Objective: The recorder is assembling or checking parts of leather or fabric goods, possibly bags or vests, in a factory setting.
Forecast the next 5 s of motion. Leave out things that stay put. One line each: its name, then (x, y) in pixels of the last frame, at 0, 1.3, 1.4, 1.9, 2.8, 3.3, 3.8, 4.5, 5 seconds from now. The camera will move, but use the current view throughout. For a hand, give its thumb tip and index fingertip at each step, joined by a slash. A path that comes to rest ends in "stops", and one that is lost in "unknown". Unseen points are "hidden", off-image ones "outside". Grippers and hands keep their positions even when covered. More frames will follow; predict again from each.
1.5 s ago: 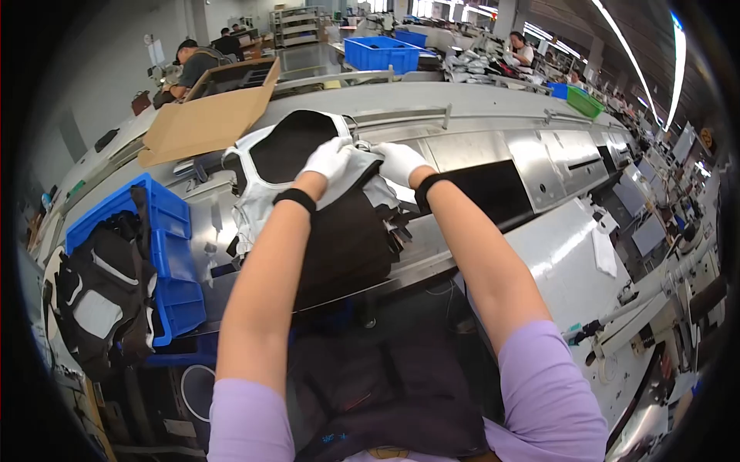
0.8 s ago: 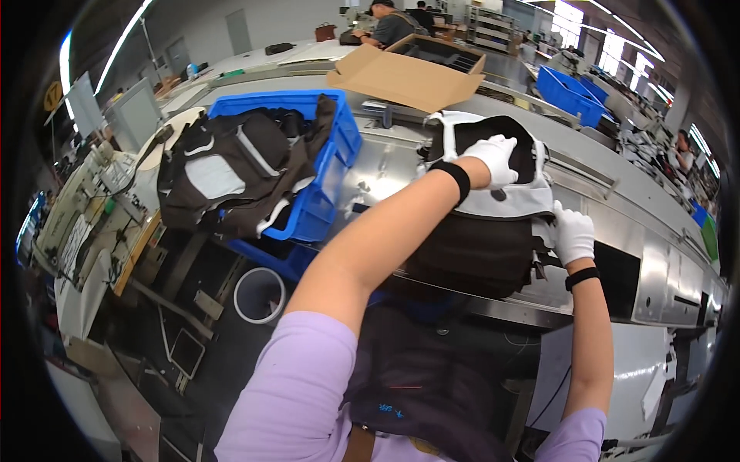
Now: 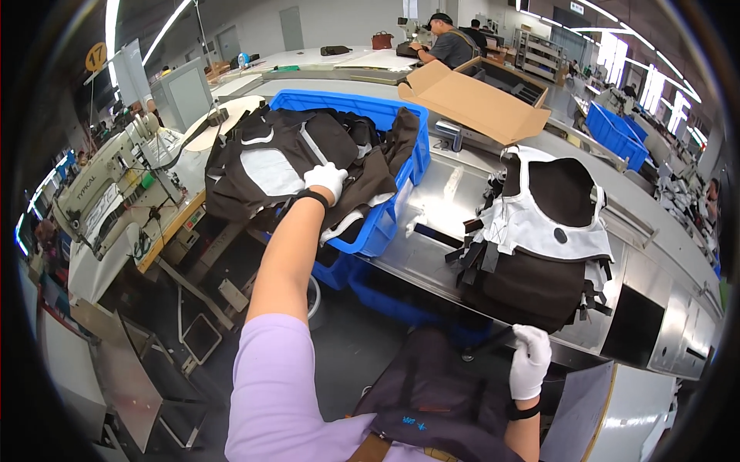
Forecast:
brown fabric bag piece with white lining: (283, 164) (292, 176) (304, 233) (443, 331) (430, 343) (451, 350) (447, 362) (446, 352) (468, 364)
left hand: (334, 182)/(341, 174) (312, 230)/(315, 224) (334, 282)/(341, 268) (390, 354)/(386, 351) (399, 349)/(409, 311) (401, 321)/(397, 308) (398, 331)/(391, 308) (378, 308)/(393, 314) (427, 360)/(422, 327)
right hand: (522, 341)/(519, 333) (480, 351)/(474, 340) (445, 352)/(446, 324) (488, 351)/(488, 331) (507, 403)/(512, 345) (476, 368)/(472, 363) (444, 384)/(443, 363) (431, 370)/(436, 346) (414, 366)/(424, 341)

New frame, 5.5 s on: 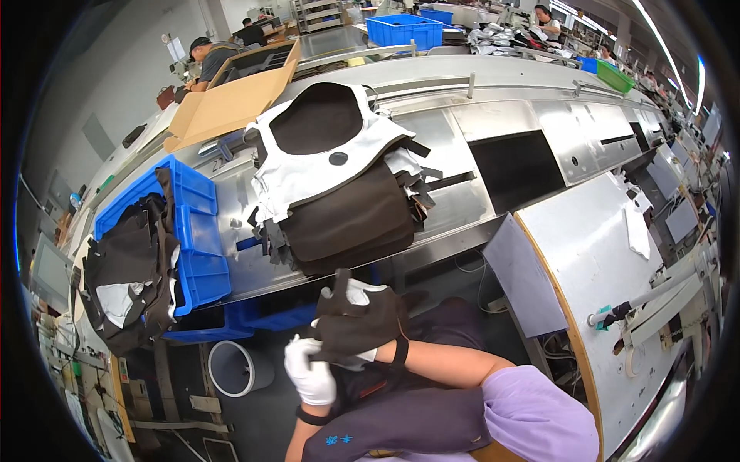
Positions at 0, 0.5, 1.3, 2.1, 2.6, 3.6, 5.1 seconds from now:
brown fabric bag piece with white lining: (356, 323) (328, 355) (326, 361) (358, 324) (327, 340) (300, 344) (330, 324)
left hand: (320, 355)/(317, 350) (279, 335)/(281, 331) (259, 338)/(266, 350) (378, 384)/(370, 365) (277, 363)/(291, 336) (282, 389)/(279, 381) (312, 374)/(290, 355)
right hand: (321, 343)/(315, 330) (348, 400)/(338, 370) (385, 379)/(387, 370) (375, 289)/(384, 292) (342, 302)/(338, 298) (353, 366)/(340, 364) (374, 291)/(366, 291)

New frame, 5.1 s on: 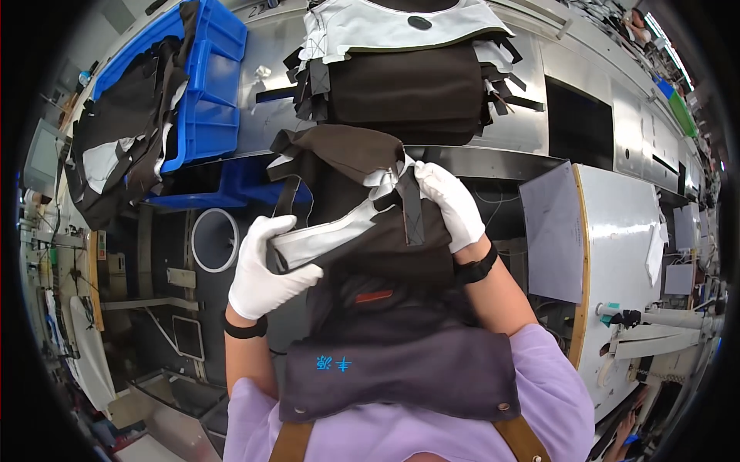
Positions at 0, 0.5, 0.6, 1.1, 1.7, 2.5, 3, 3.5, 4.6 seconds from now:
brown fabric bag piece with white lining: (353, 208) (345, 221) (340, 228) (342, 199) (381, 268) (367, 256) (351, 206) (387, 153) (401, 16)
left hand: (313, 266)/(293, 238) (326, 239)/(317, 217) (332, 239)/(315, 195) (383, 250)/(375, 185) (332, 279)/(339, 259) (324, 283)/(319, 264) (251, 191)/(236, 203) (261, 162)/(238, 178) outside
right hand: (416, 182)/(406, 180) (403, 207)/(393, 201) (395, 223)/(385, 216) (386, 242)/(381, 167) (413, 246)/(378, 206) (410, 247)/(416, 230) (455, 204)/(454, 193) (508, 136)/(524, 144) (479, 4)/outside

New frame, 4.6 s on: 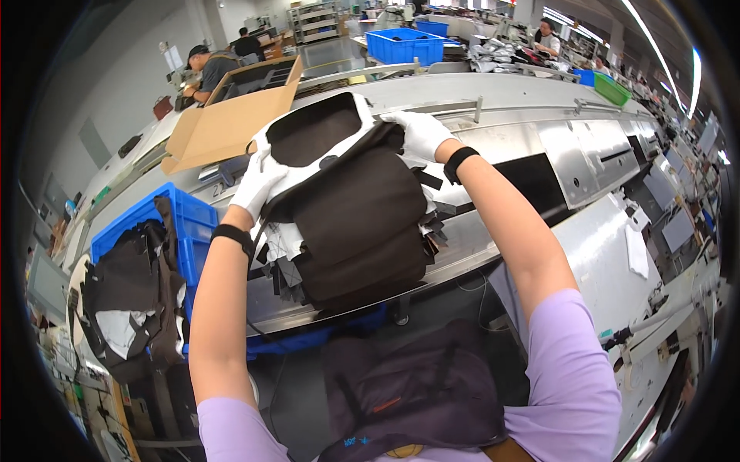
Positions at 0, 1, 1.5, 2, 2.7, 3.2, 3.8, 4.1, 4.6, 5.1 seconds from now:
brown fabric bag piece with white lining: (341, 179) (324, 180) (329, 183) (338, 186) (346, 184) (331, 182) (331, 176) (335, 176) (340, 170) (336, 195)
left hand: (289, 171)/(276, 148) (262, 163)/(263, 151) (248, 193)/(255, 179) (275, 213)/(264, 182) (274, 214)/(266, 195) (254, 209)/(245, 196) (240, 203)/(236, 190) (258, 201)/(255, 183) (277, 190)/(259, 163) (283, 220)/(257, 190)
right hand: (399, 140)/(388, 115) (380, 151)/(359, 133) (382, 136)/(366, 135) (402, 166)/(382, 150) (409, 148)/(402, 138) (397, 166)/(393, 151) (391, 147)/(390, 146) (404, 143)/(404, 140) (415, 137)/(409, 134) (405, 174)/(401, 161)

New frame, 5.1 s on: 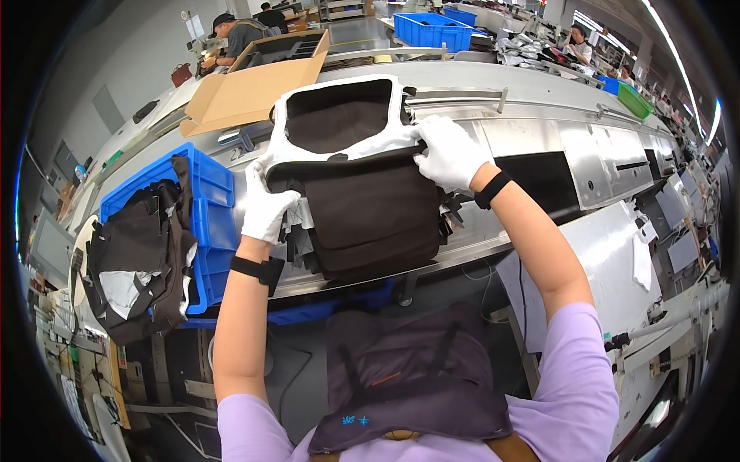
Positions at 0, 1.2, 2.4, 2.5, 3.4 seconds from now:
stack of brown and white fabric panels: (370, 237) (370, 237) (381, 203) (385, 204) (567, 109)
brown fabric bag piece with white lining: (353, 167) (347, 170) (390, 167) (394, 166) (565, 91)
left hand: (297, 188)/(274, 157) (296, 209)/(288, 208) (332, 219)/(345, 218) (336, 223)/(347, 222) (516, 108)/(522, 121)
right hand: (423, 153)/(420, 141) (401, 159)/(400, 149) (384, 184)/(416, 171) (388, 188)/(417, 172) (571, 92)/(577, 105)

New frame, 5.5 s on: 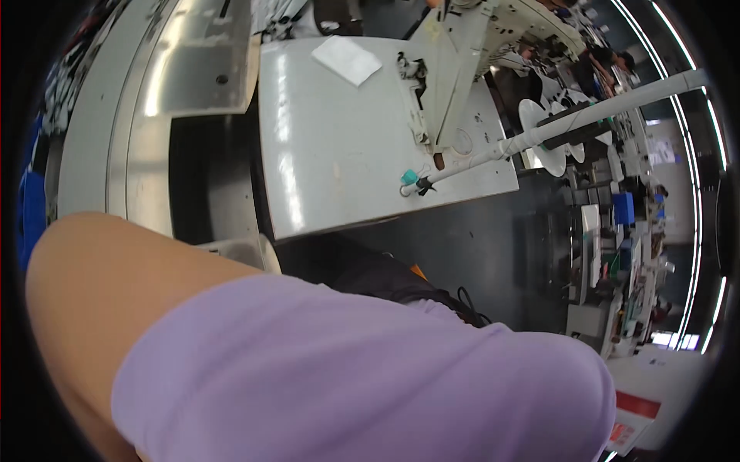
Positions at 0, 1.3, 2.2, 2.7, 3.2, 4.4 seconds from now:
brown fabric bag piece with white lining: outside outside outside outside outside (332, 406)
left hand: (164, 338)/(167, 333) (316, 392)/(306, 400) outside outside outside (334, 416)/(332, 412)
right hand: (189, 415)/(188, 408) (284, 388)/(280, 396) (365, 366)/(360, 367) (375, 367)/(369, 364) (379, 382)/(364, 384) (284, 388)/(273, 387)

